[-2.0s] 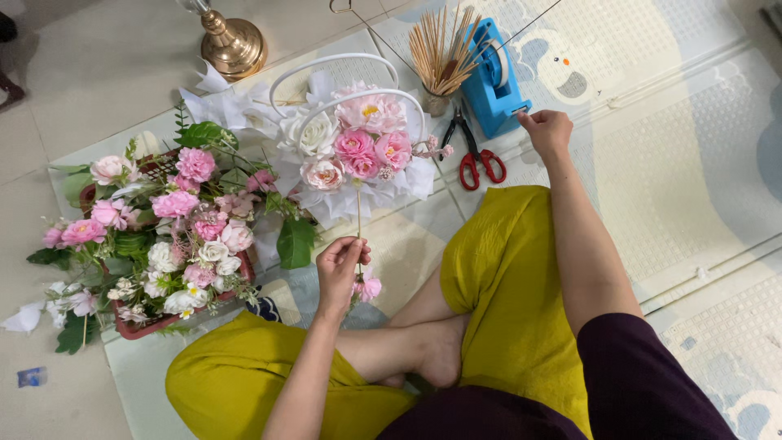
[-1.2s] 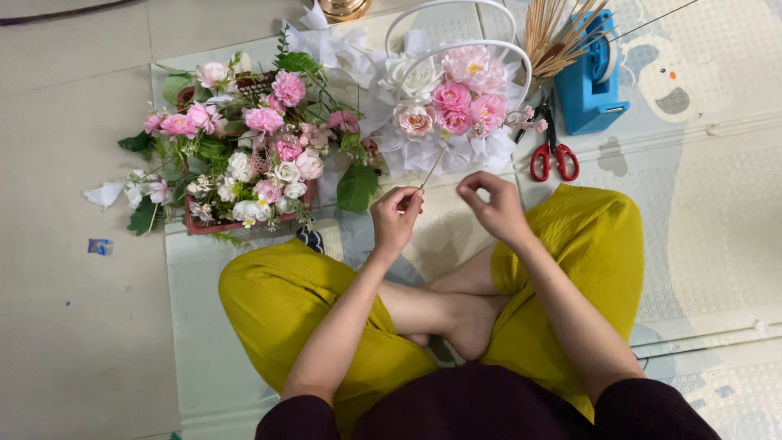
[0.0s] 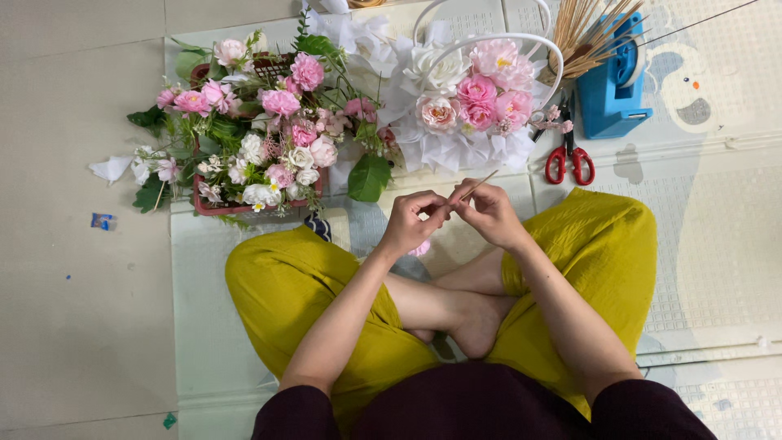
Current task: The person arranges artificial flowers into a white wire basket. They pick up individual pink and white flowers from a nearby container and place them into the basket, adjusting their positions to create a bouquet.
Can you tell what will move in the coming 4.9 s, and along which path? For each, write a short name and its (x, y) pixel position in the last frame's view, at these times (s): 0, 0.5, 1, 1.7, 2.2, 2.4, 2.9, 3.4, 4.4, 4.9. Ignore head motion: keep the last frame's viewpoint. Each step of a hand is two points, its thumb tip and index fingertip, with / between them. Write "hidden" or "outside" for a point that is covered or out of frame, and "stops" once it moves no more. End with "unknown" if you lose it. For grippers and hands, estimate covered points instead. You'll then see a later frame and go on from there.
pink carnation on a wooden skewer stem: (419, 247) (380, 218) (419, 266) (418, 261) (422, 247) (423, 241) (407, 216) (389, 190) stops
left hand: (450, 208)/(450, 212) (439, 194)/(441, 198) (449, 208)/(452, 214) (450, 202)/(453, 205) (448, 193)/(452, 194) (451, 194)/(457, 196) (447, 182)/(452, 171) (445, 169)/(447, 170) stops
right hand: (449, 205)/(446, 201) (448, 193)/(455, 200) (446, 206)/(454, 209) (447, 201)/(453, 203) (448, 185)/(455, 189) (449, 191)/(454, 189) (449, 174)/(455, 175) (446, 166)/(451, 167) stops

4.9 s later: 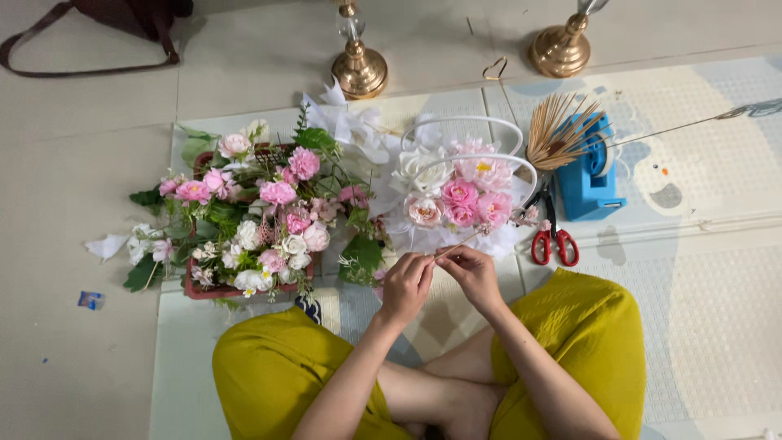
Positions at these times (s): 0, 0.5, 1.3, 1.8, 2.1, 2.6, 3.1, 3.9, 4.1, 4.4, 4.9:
pink carnation on a wooden skewer stem: (380, 281) (382, 280) (386, 295) (418, 317) (412, 322) (406, 288) (400, 250) (433, 256) (456, 255) (508, 256) (533, 255)
left hand: (432, 261)/(435, 260) (433, 261)/(435, 261) (435, 264)/(438, 266) (436, 268)/(441, 272) (435, 274)/(439, 279) (443, 276)/(447, 273) (430, 279)/(439, 282) (452, 290)/(456, 287) (459, 290)/(471, 293) (446, 252)/(456, 240) (449, 231)/(459, 229)
right hand: (434, 261)/(438, 259) (438, 258)/(437, 255) (440, 259)/(440, 258) (440, 265)/(443, 265) (431, 278)/(430, 277) (445, 270)/(451, 272) (444, 297)/(441, 291) (449, 281)/(450, 282) (467, 282)/(467, 289) (474, 264)/(475, 261) (486, 260)/(487, 262)

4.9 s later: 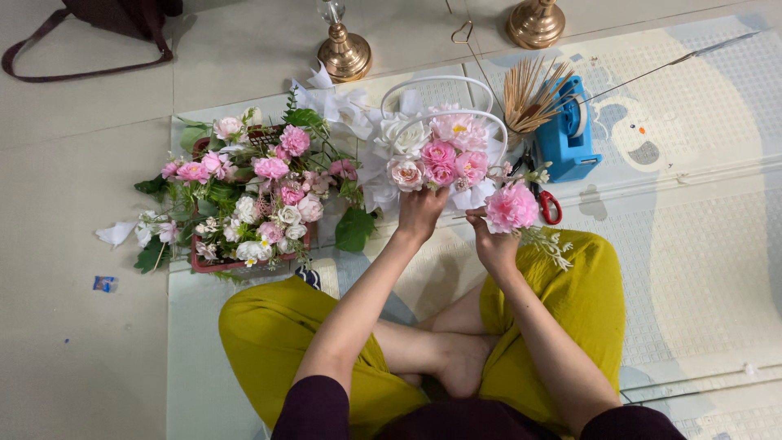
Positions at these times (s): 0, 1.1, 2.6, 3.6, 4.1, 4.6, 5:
pink carnation on a wooden skewer stem: (511, 208) (523, 340) (428, 248) (451, 241) (453, 243) (447, 237) (445, 239)
white handled basket with flowers and paper: (439, 160) (441, 218) stops
left hand: (433, 194)/(442, 191) (455, 265)/(437, 262) (436, 267)/(430, 252) (436, 260)/(431, 246) (441, 261)/(435, 251) (438, 259)/(437, 250) (435, 266)/(439, 253)
right hand: (469, 216)/(469, 218) (471, 277)/(472, 282) (438, 245)/(445, 235) (441, 245)/(448, 239) (444, 247)/(451, 242) (439, 246)/(446, 242) (436, 240)/(443, 237)

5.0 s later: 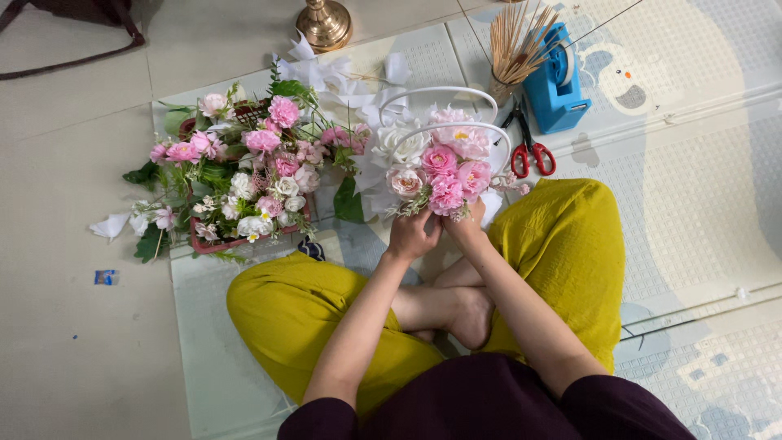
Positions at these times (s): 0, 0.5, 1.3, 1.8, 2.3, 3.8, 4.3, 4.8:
left hand: (440, 218)/(442, 204) (434, 218)/(438, 208) (426, 216)/(427, 211) (424, 233)/(418, 204) (418, 196)/(414, 201) (440, 196)/(439, 177) (431, 194)/(435, 186) (435, 196)/(449, 164)
right hand: (438, 196)/(444, 191) (435, 195)/(442, 193) (434, 200)/(443, 200) (449, 216)/(456, 217) (448, 214)/(452, 205) (439, 212)/(441, 195) (447, 225)/(446, 198) (467, 213)/(455, 196)

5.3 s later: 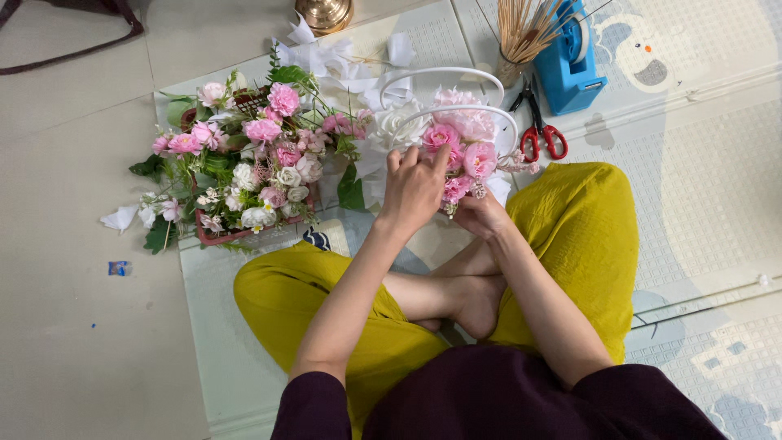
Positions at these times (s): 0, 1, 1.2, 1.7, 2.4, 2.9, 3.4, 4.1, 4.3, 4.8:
pink carnation on a wooden skewer stem: (457, 188) (446, 186) (452, 188) (448, 186) (447, 186) (458, 178) (456, 147) (448, 153) stops
white handled basket with flowers and paper: (442, 149) (442, 149) (442, 149) (442, 149) (440, 152) (441, 153) (434, 137) stops
left hand: (439, 178)/(448, 146) (431, 184)/(428, 161) (442, 183)/(429, 158) (424, 175)/(410, 156) (372, 170)/(365, 162) (389, 187)/(372, 170) (390, 186)/(358, 168) (427, 181)/(436, 170) (428, 181)/(437, 174) (430, 186)/(418, 175)
right hand: (448, 201)/(451, 181) (445, 189)/(449, 173) (443, 194)/(450, 181) (438, 200)/(452, 182) (501, 203)/(500, 188) (497, 158)/(492, 144) (469, 161)/(485, 142) (469, 161)/(499, 138) (469, 188)/(463, 164) (462, 178)/(451, 172)

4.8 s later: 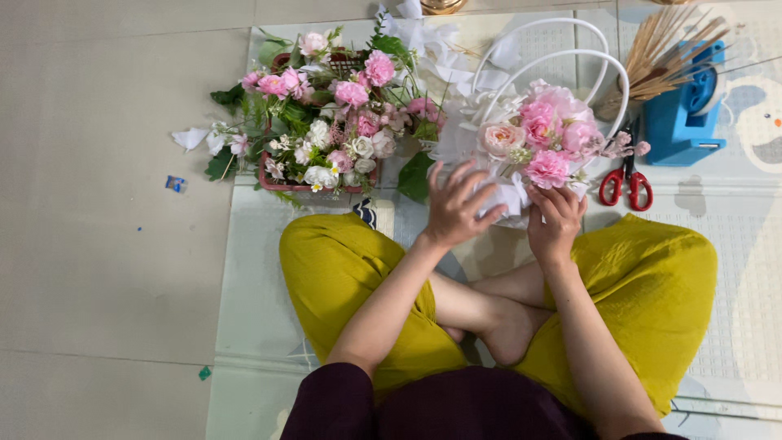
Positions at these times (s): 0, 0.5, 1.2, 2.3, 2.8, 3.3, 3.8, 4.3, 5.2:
pale pink rose on a stick: (382, 144) (391, 144) (345, 119) (503, 195) (566, 234) (646, 214) (573, 197) (559, 193) (551, 197)
left hand: (507, 200)/(498, 185) (378, 147)/(377, 142) (341, 140)/(360, 141) (510, 189)/(500, 196) (556, 216)/(552, 223) (529, 200)/(518, 183) (527, 200)/(525, 199) (531, 199)/(524, 195) (525, 194)/(524, 195)
right hand: (537, 201)/(528, 192) (537, 210)/(533, 202) (536, 209)/(533, 206) (517, 226)/(544, 190) (538, 219)/(545, 205) (583, 196)/(576, 192) (544, 201)/(555, 196) (538, 200)/(555, 202) (544, 196)/(548, 205)

